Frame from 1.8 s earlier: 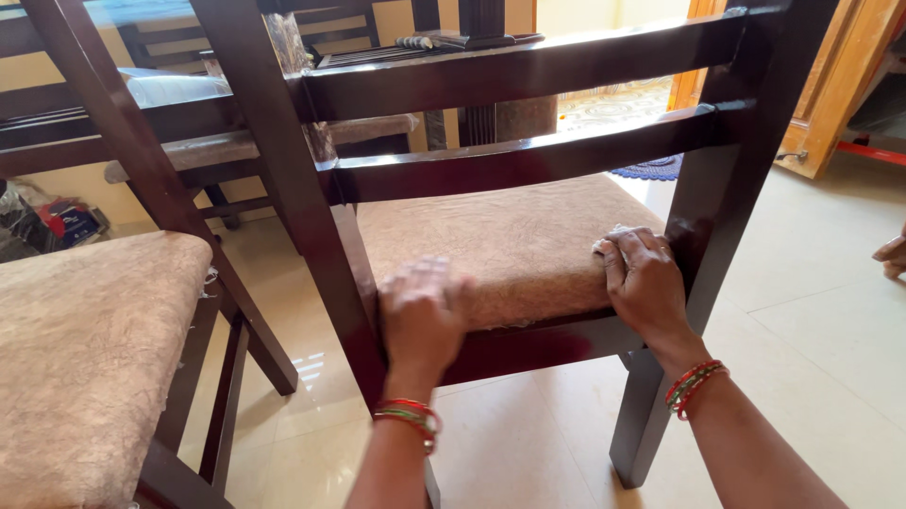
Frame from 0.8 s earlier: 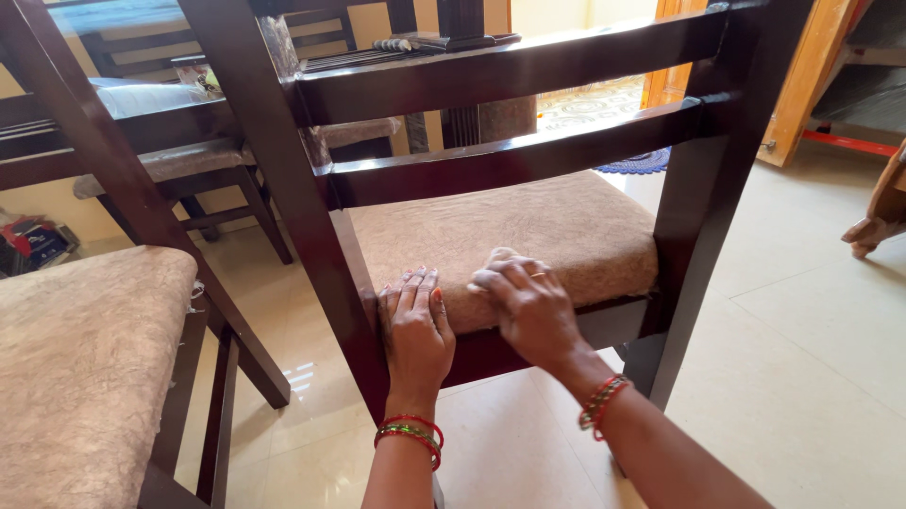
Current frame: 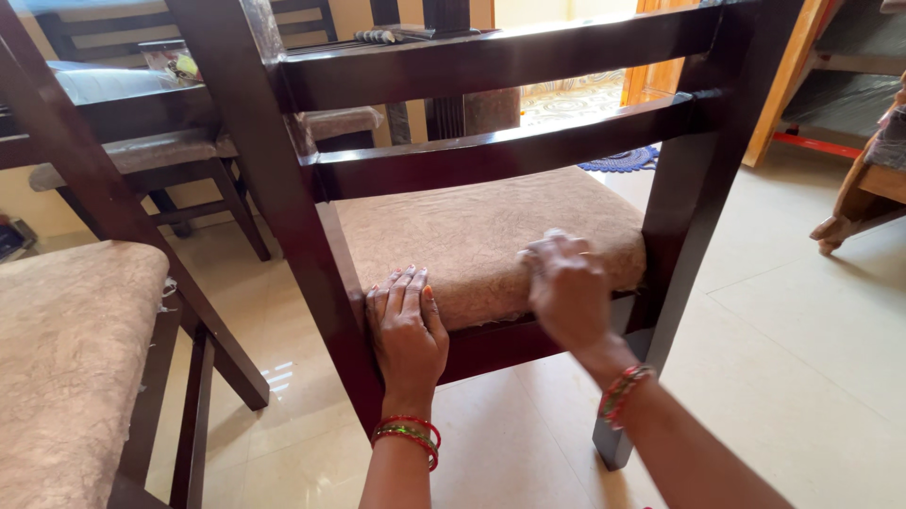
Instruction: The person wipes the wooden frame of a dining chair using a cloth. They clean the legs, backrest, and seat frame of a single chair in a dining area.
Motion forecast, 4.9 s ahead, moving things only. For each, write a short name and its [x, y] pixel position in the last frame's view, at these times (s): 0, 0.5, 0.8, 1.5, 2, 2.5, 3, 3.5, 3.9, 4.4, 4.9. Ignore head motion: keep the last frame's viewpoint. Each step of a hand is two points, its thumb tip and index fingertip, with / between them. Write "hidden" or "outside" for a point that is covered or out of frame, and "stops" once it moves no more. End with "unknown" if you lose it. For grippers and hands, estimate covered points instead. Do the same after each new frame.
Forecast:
small off-white cloth: [549, 243] [469, 263] [530, 267] [512, 254] [543, 260] [596, 247] [486, 278] [619, 260] [475, 331] [597, 300] [472, 335]
left hand: [427, 288]/[422, 272] [429, 291]/[422, 273] [428, 292]/[423, 275] [431, 295]/[423, 273] [428, 301]/[422, 278] [426, 304]/[421, 280] [426, 308]/[422, 285] [426, 303]/[422, 278] [438, 309]/[426, 280] [458, 358]/[425, 315] [450, 375]/[433, 340]
right hand: [526, 258]/[532, 253] [459, 295]/[444, 281] [528, 295]/[509, 283] [500, 275]/[493, 262] [549, 292]/[526, 272] [560, 267]/[560, 252] [488, 316]/[467, 288] [601, 287]/[590, 258] [458, 372]/[437, 356] [593, 326]/[569, 303] [481, 357]/[461, 333]

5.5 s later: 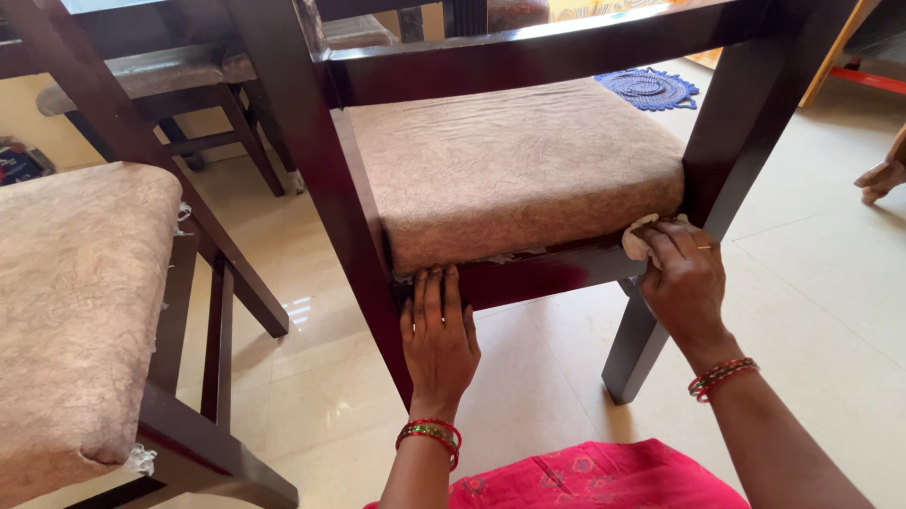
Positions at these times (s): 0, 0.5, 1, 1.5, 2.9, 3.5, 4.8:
small off-white cloth: [644, 238] [492, 271] [521, 227] [529, 245] [610, 238] [474, 264] [445, 277]
left hand: [466, 305]/[449, 269] [465, 308]/[448, 270] [466, 307]/[448, 269] [463, 309]/[447, 271] [463, 309]/[445, 271] [464, 309]/[444, 273] [390, 330]/[357, 284]
right hand: [651, 250]/[639, 231] [491, 290]/[474, 270] [507, 270]/[506, 230] [524, 282]/[519, 245] [605, 262]/[602, 231] [472, 296]/[461, 259] [448, 302]/[434, 273]

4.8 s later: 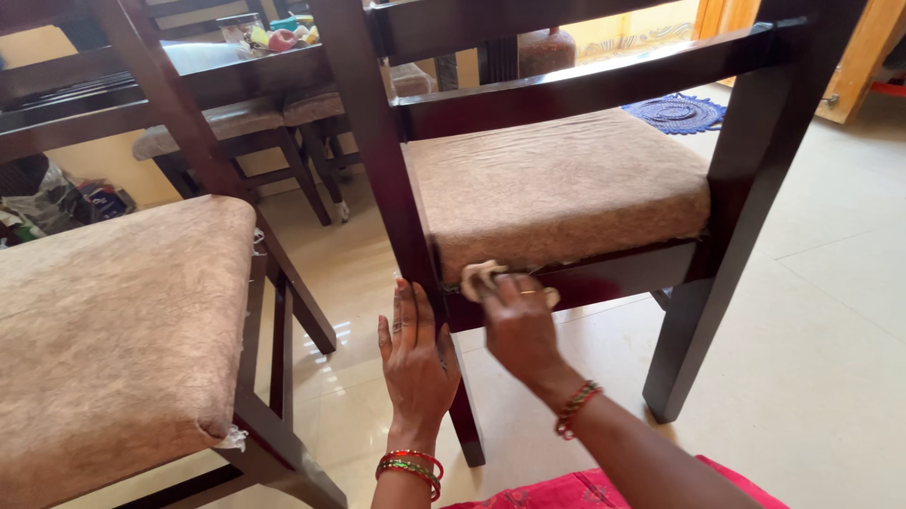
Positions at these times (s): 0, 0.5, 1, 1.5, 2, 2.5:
small off-white cloth: [490, 280] [453, 301] [438, 323] [462, 286] [481, 295] [638, 282]
left hand: [443, 325]/[415, 284] [427, 348]/[413, 306] [399, 390]/[384, 353] [429, 389]/[412, 352] [472, 383]/[462, 343] [507, 338]/[491, 296]
right hand: [493, 302]/[481, 276] [462, 318]/[445, 314] [432, 373]/[407, 351] [472, 328]/[450, 306] [490, 327]/[456, 304] [613, 321]/[619, 278]

